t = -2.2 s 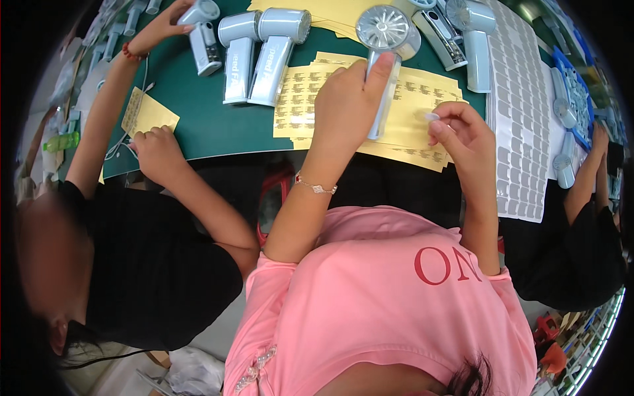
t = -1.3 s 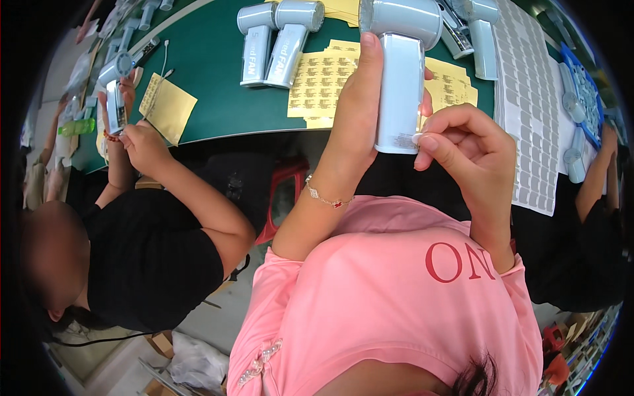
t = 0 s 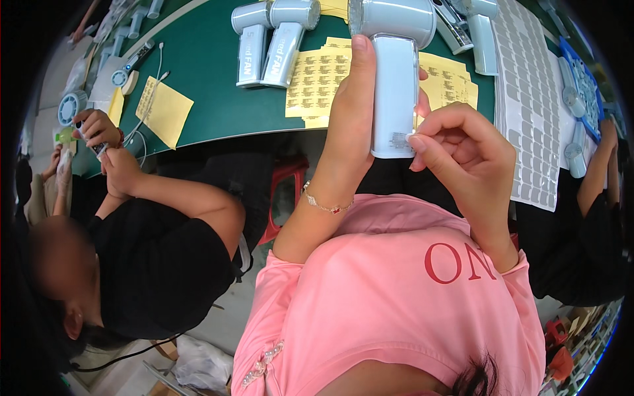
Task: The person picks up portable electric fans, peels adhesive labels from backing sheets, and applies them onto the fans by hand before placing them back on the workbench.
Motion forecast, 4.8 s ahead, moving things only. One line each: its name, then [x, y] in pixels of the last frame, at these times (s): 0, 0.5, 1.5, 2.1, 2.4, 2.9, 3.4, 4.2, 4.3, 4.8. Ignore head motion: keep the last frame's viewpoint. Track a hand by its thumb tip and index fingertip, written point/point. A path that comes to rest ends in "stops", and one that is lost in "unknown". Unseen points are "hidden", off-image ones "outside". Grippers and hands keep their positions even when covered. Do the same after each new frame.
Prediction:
light blue handheld fan: [394, 69] [378, 69] [351, 13] [357, 13] stops
light blue handheld fan: [481, 30] [481, 30] [481, 30] [480, 25] [512, 20] [484, 68] [406, 71] [396, 74] [400, 67] [420, 57]
small clear printed label: [400, 141] [386, 143] hidden hidden hidden hidden hidden hidden hidden hidden
left hand: [343, 33]/[416, 64] [326, 39]/[408, 65] [361, 29]/[330, 18] [408, 61]/[401, 27] [423, 25]/[440, 39] [458, 32]/[498, 75] [351, 44]/[430, 74] [407, 69]/[385, 87] [411, 62]/[389, 84] [427, 48]/[407, 77]
right hand: [418, 140]/[424, 132] [425, 132]/[434, 121] unknown

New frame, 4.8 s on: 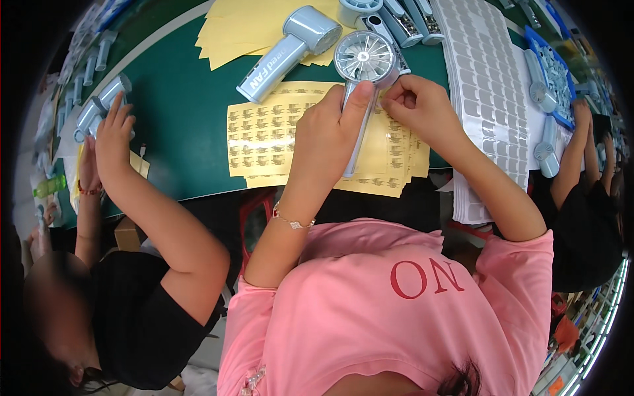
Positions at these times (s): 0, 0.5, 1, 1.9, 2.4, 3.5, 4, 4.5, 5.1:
light blue handheld fan: [363, 91] [371, 82] [373, 79] [368, 73] [370, 83] [372, 87] [353, 72] [371, 101] [370, 104]
small clear printed label: hidden hidden hidden hidden hidden hidden [418, 154] [385, 190] [373, 192]
left hand: [367, 83]/[351, 113] [374, 70]/[356, 107] [366, 63]/[358, 105] [360, 62]/[360, 85] [370, 68]/[360, 106] [376, 79]/[359, 105] [329, 53]/[368, 87] [321, 72]/[399, 93] [309, 78]/[398, 103]
right hand: [388, 104]/[393, 103] [390, 112]/[395, 108] [386, 101]/[395, 102] [395, 111]/[399, 111] [387, 117]/[391, 116] [393, 137]/[399, 137] [440, 155]/[438, 150] [409, 191]/[409, 178] [395, 187]/[393, 175]

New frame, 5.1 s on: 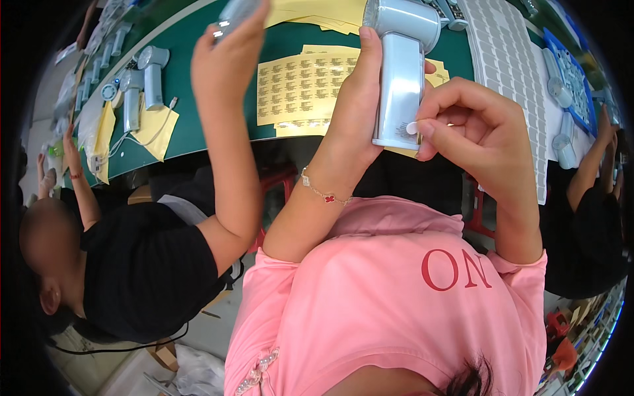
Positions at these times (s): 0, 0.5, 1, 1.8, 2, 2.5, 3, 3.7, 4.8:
light blue handheld fan: [401, 65] [398, 65] [387, 70] [345, 54] [355, 68] [354, 72] [367, 59] [348, 48] [366, 64]
small clear printed label: [405, 130] [402, 130] [396, 134] hidden hidden hidden [371, 105] hidden hidden
grey oblong sticker: hidden hidden hidden hidden hidden hidden hidden [527, 112] [403, 114]
left hand: [351, 25]/[427, 63] [347, 25]/[422, 61] [334, 38]/[413, 69] [336, 45]/[348, 63] [354, 60]/[351, 90] [353, 62]/[349, 87] [319, 31]/[390, 55] [335, 36]/[367, 47] [346, 31]/[377, 48]
right hand: [427, 126]/[424, 115] [420, 129]/[420, 119] [455, 117]/[483, 92] [414, 64]/[417, 66] [397, 61]/[403, 65] [422, 66]/[424, 53] [497, 91]/[494, 78] [526, 114]/[532, 99] [420, 124]/[419, 106]

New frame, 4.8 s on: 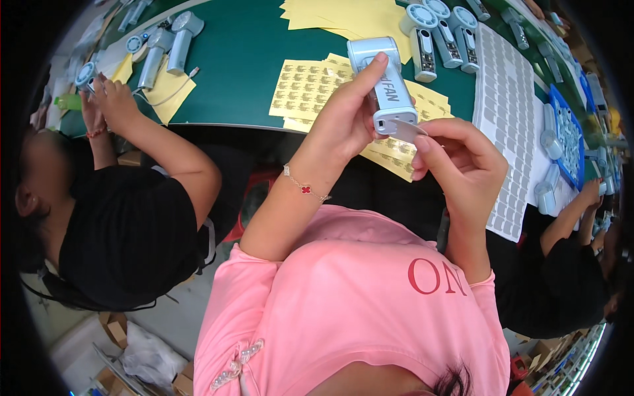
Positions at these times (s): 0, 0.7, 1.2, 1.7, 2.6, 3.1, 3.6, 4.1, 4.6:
light blue handheld fan: [383, 83] [390, 84] [389, 85] [387, 86] [384, 87] [401, 103] [307, 31] [268, 35] [268, 35]
light blue handheld fan: hidden hidden hidden hidden [499, 12] [499, 12] [499, 12] outside [394, 75]
grey oblong sticker: [406, 131] [403, 130] [399, 129] [398, 129] [411, 126] [413, 143] hidden hidden hidden
left hand: [375, 52]/[396, 72] [379, 58]/[406, 73] [377, 59]/[405, 73] [375, 62]/[402, 73] [380, 66]/[401, 70] [400, 80]/[423, 95] [326, 52]/[296, 36] [285, 44]/[253, 21] [370, 75]/[404, 75]
right hand: [419, 142]/[421, 127] [413, 139]/[416, 123] [411, 137]/[414, 122] [408, 137]/[413, 122] [415, 128]/[425, 121] [431, 132]/[423, 114] outside/[468, 0] outside [413, 139]/[414, 124]

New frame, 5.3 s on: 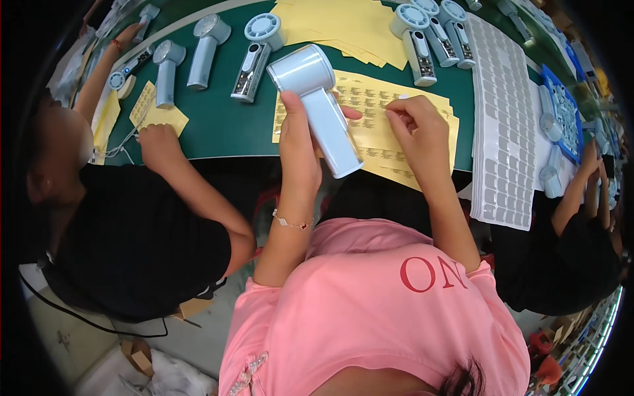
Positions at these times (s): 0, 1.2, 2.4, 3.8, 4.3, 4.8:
light blue handheld fan: [317, 107] [380, 106] [389, 86] [394, 90] [408, 92] [408, 112]
small clear printed label: hidden hidden hidden [416, 126] [431, 143] [399, 165]
left hand: [284, 89]/[334, 91] [392, 103]/[372, 112] [400, 79]/[376, 97] [390, 74]/[375, 97] [370, 49]/[402, 86] [372, 55]/[414, 85]
right hand: [394, 112]/[396, 108] [417, 117]/[422, 114] [405, 106]/[412, 106] [426, 128]/[431, 129] [444, 143]/[442, 140] [413, 159]/[419, 157]

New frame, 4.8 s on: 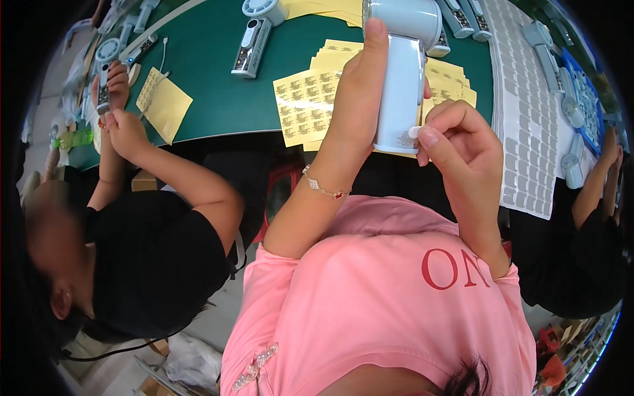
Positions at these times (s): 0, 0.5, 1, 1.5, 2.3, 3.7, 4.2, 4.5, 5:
light blue handheld fan: [401, 67] [397, 68] [393, 69] [388, 67] [391, 52] [288, 10] hidden hidden hidden
light blue handheld fan: hidden hidden hidden hidden hidden [385, 68] [352, 64] [383, 67] [391, 75]
yellow label backing sheets: [369, 99] [369, 99] [369, 99] [369, 99] [369, 99] [369, 99] [369, 99] [386, 98] [383, 95]
right hand: [422, 130]/[429, 129] [416, 136]/[423, 132] [413, 138]/[422, 132] [445, 151]/[455, 125] [391, 169]/[367, 140] [442, 148]/[464, 73] [435, 118]/[446, 96] [427, 169]/[426, 125] [429, 136]/[450, 96]

